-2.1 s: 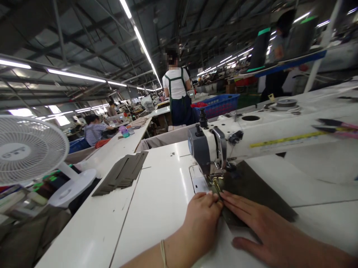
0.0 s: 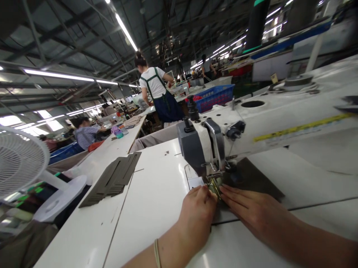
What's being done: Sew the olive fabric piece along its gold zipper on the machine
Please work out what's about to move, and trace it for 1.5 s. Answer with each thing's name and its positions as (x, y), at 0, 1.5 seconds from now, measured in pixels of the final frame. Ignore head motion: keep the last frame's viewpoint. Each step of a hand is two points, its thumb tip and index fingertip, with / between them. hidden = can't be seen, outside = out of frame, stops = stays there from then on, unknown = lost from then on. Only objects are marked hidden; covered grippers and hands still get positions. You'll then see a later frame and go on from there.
olive fabric piece with gold zipper: (241, 185) (231, 175)
left hand: (214, 200)/(216, 201) (207, 193)/(212, 195)
right hand: (241, 204)/(221, 199) (219, 185)/(218, 191)

